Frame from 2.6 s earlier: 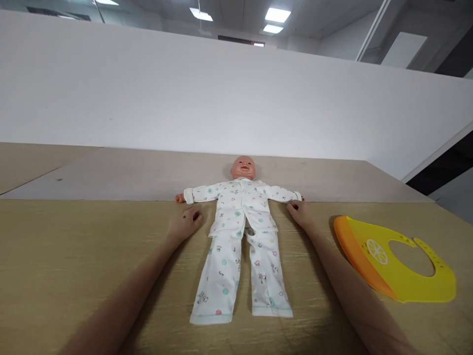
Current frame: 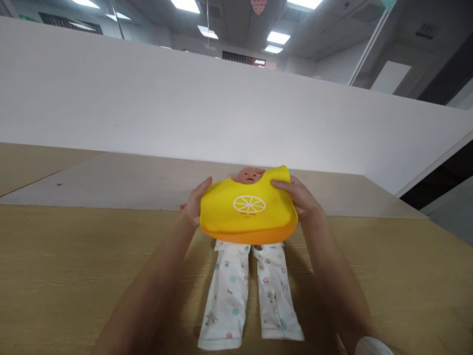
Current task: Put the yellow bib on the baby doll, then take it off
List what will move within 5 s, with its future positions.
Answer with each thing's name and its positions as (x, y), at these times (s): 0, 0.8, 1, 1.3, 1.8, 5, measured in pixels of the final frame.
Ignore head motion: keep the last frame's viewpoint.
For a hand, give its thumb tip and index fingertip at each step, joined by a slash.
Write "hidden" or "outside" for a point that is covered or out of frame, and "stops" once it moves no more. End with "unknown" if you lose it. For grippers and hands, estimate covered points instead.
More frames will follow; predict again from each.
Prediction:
yellow bib with orange pocket: (249, 207) (250, 203) (249, 203) (249, 205) (250, 206) (250, 217)
baby doll in white pajamas: (250, 248) (250, 248) (250, 248) (250, 248) (248, 242) (250, 258)
left hand: (220, 180)/(235, 186) (235, 184)/(238, 183) (236, 187)/(237, 185) (234, 185)/(237, 185) (230, 174)/(234, 178) (236, 182)/(235, 183)
right hand: (275, 183)/(263, 174) (265, 184)/(265, 178) (263, 188)/(261, 185) (263, 188)/(260, 188) (263, 176)/(252, 183) (253, 186)/(249, 184)

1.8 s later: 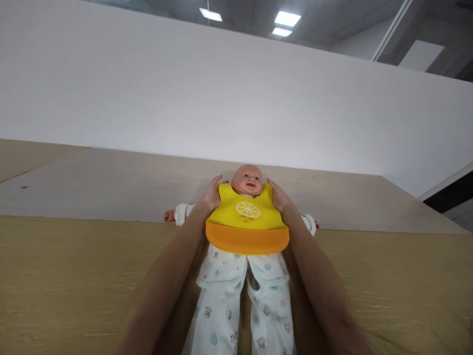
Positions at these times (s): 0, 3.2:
yellow bib with orange pocket: (248, 217) (248, 231)
baby doll in white pajamas: (246, 257) (242, 272)
left hand: (224, 177)/(228, 182) (231, 188)/(230, 188)
right hand: (264, 180)/(251, 188) (252, 192)/(248, 188)

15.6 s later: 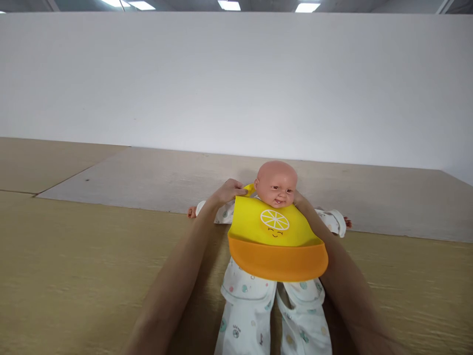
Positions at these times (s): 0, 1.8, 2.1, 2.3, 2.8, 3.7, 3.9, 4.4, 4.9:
yellow bib with orange pocket: (275, 233) (275, 233) (274, 233) (274, 233) (272, 231) (271, 230) (270, 227) (268, 224) (267, 222)
baby doll in white pajamas: hidden hidden hidden hidden (273, 282) (272, 279) (272, 276) (271, 270) (271, 267)
left hand: (250, 194)/(242, 197) (252, 189)/(250, 186) (253, 189)/(249, 185) (253, 187)/(251, 184) (251, 191)/(253, 176) (252, 191)/(256, 181) (250, 191)/(254, 182) (245, 191)/(250, 181) (247, 193)/(247, 183)

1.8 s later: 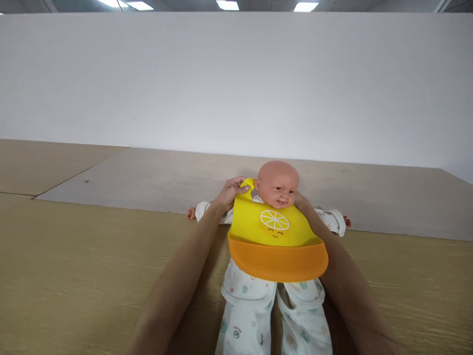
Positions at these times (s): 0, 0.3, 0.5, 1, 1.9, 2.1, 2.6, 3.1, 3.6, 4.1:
yellow bib with orange pocket: (275, 233) (274, 233) (274, 233) (272, 231) (271, 229) (270, 227) (268, 223) (267, 222) stops
baby doll in white pajamas: hidden hidden hidden (274, 281) (273, 279) (272, 275) (272, 270) (271, 267) stops
left hand: (252, 189)/(250, 186) (253, 189)/(249, 185) (252, 187)/(251, 184) (251, 190)/(253, 176) (252, 191)/(256, 180) (249, 191)/(254, 182) (245, 191)/(250, 181) (247, 193)/(247, 183) (246, 192)/(247, 187) (248, 190)/(248, 187)

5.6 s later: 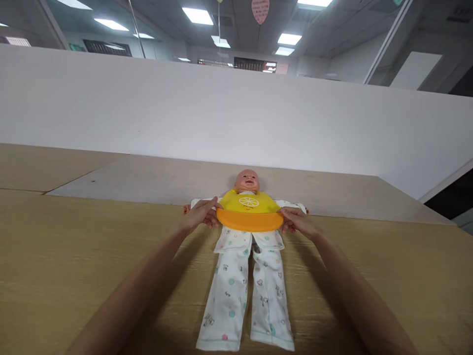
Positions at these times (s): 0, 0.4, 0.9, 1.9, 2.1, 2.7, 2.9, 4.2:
left hand: (221, 197)/(221, 210) (222, 202)/(222, 215) (219, 206)/(222, 219) (224, 214)/(222, 224) (224, 214)/(221, 224) (225, 215)/(220, 224) (225, 216)/(220, 225) (216, 208)/(214, 216)
right hand: (279, 210)/(277, 216) (278, 213)/(277, 220) (278, 216)/(274, 224) (276, 218)/(270, 223) (275, 218)/(270, 223) (274, 220)/(271, 226) (273, 221)/(273, 226) (280, 216)/(276, 216)

